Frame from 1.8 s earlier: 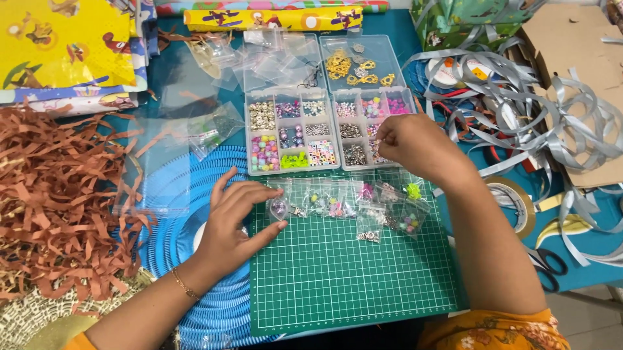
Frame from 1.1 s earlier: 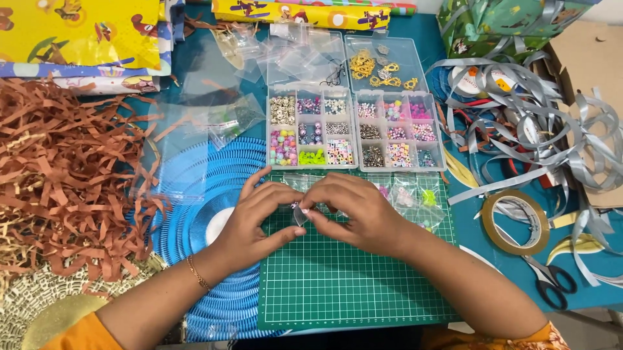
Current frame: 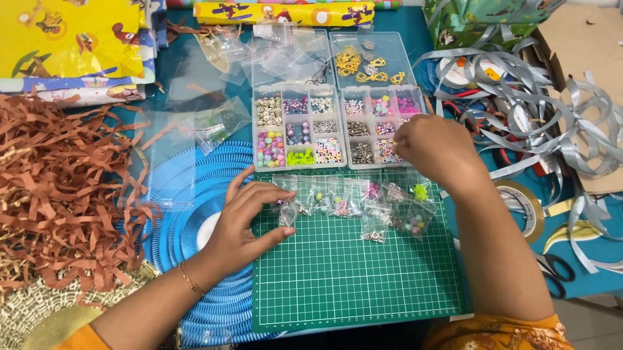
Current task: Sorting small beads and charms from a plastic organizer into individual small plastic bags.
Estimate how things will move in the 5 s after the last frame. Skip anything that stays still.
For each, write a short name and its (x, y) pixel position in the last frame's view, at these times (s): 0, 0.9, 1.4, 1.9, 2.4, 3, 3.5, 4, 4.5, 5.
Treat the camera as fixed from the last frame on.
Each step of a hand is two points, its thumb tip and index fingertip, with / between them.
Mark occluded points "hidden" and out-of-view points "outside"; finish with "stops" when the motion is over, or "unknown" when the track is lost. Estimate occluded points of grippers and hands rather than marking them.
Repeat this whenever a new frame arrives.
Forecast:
small clear plastic bag with letter beads: (287, 213) (288, 212) (289, 211) (288, 211) (288, 210) (292, 213) (289, 217) (271, 207) (278, 206) (279, 206)
left hand: (296, 229)/(293, 197) (296, 229)/(293, 200) (297, 228)/(294, 199) (296, 228)/(294, 199) (296, 227)/(293, 198) (300, 230)/(297, 200) (300, 232)/(296, 201) (263, 219)/(279, 188) (279, 224)/(283, 188) (281, 223)/(284, 189)
right hand: (402, 147)/(401, 144) (405, 150)/(402, 147) (388, 152)/(390, 149) (388, 154)/(388, 150) (384, 153)/(386, 154) (310, 202)/(302, 198) (295, 218)/(285, 209) (408, 143)/(402, 143) (392, 153)/(393, 154) (393, 151)/(395, 150)

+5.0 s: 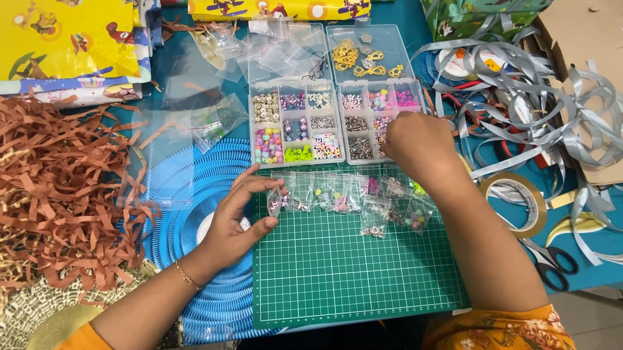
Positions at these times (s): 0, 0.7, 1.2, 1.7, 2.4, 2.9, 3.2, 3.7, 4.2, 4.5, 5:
left hand: (279, 219)/(281, 185) (278, 218)/(281, 186) (278, 220)/(281, 187) (278, 220)/(280, 187) (277, 217)/(280, 185) (278, 218)/(282, 184) (280, 216)/(283, 184) (282, 224)/(289, 192) (267, 212)/(279, 184) (274, 217)/(281, 187) (288, 232)/(289, 198)
right hand: (392, 145)/(394, 144) (403, 148)/(403, 150) (406, 151)/(397, 153) (402, 150)/(394, 151) (405, 158)/(399, 158) (404, 158)/(399, 163) (383, 140)/(377, 140) (330, 192)/(314, 173) (412, 192)/(408, 180) (402, 178)/(400, 171) (355, 170)/(344, 160)

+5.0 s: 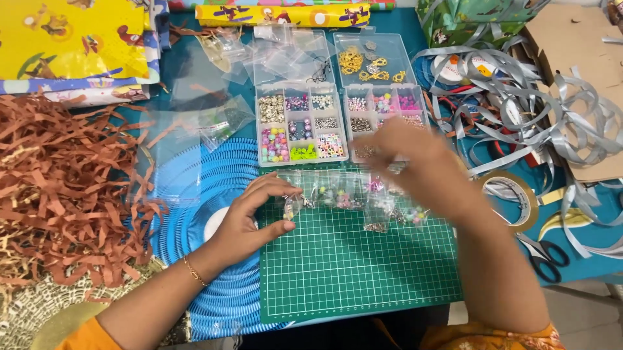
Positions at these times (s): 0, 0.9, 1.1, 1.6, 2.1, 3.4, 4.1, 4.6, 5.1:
right hand: (361, 164)/(351, 154) (324, 197)/(322, 193) (304, 197)/(305, 196) (399, 137)/(399, 142) (396, 143)/(399, 149) (400, 143)/(398, 146) (396, 140)/(398, 144) (389, 138)/(394, 141) (393, 135)/(391, 140)

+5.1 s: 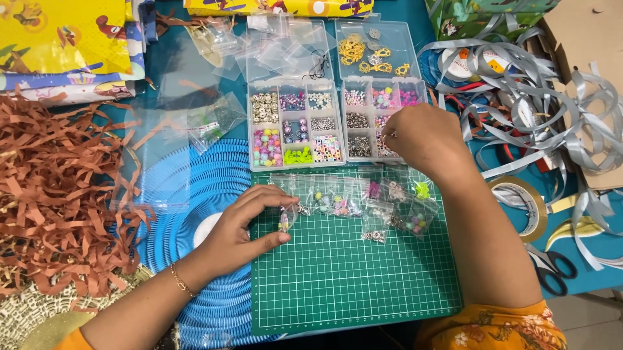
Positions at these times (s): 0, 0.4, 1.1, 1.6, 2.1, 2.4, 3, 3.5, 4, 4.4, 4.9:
right hand: (396, 137)/(393, 142) (391, 139)/(390, 141) (391, 142)/(389, 142) (395, 143)/(391, 143) (389, 144)/(390, 144) (384, 146)/(388, 149) (386, 146)/(389, 144) (302, 218)/(298, 206) (296, 212)/(301, 207) (321, 187)/(320, 178) (392, 149)/(388, 147)

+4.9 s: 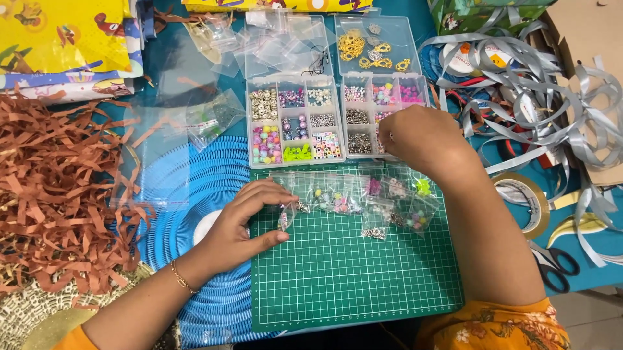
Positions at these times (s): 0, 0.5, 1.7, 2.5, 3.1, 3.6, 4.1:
small clear plastic bag with letter beads: (286, 216) (286, 216) (285, 208) (348, 226) stops
small empty clear plastic bag: hidden hidden hidden hidden hidden (291, 43) (327, 87)
left hand: (291, 235)/(293, 202) (291, 235)/(294, 203) (280, 214)/(278, 210) (290, 228)/(292, 209) (291, 228)/(295, 210) (284, 236)/(292, 217) (283, 227)/(282, 205)
right hand: (392, 145)/(388, 144) (390, 143)/(387, 142) (292, 216)/(288, 201) (357, 218)/(367, 224) (384, 147)/(380, 140) (305, 53)/(287, 40) (329, 85)/(321, 84)

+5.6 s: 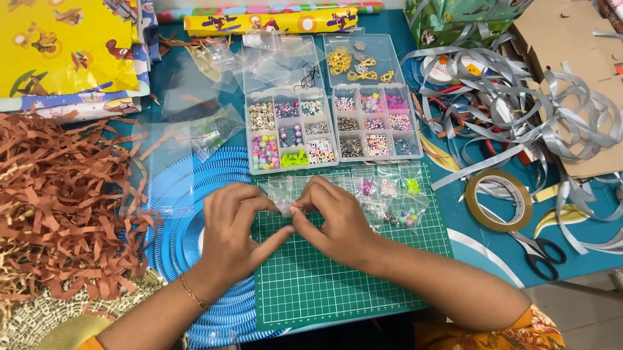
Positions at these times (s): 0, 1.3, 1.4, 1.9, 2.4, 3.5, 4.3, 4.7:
small empty clear plastic bag: (284, 202) (279, 210) (279, 208) (279, 210) (267, 196) (268, 198) (223, 179) (218, 182)
left hand: (286, 222)/(274, 210) (285, 222)/(286, 199) (285, 221)/(285, 197) (284, 222)/(283, 200) (276, 208)/(265, 183) (277, 212)/(268, 183) (226, 191)/(217, 165) (222, 195)/(213, 167)
right hand: (292, 207)/(296, 210) (277, 225)/(282, 215) (277, 225)/(280, 213) (277, 231)/(279, 216) (335, 108)/(314, 98) (292, 109)/(283, 117) (291, 122)/(285, 116) (365, 108)/(359, 96)

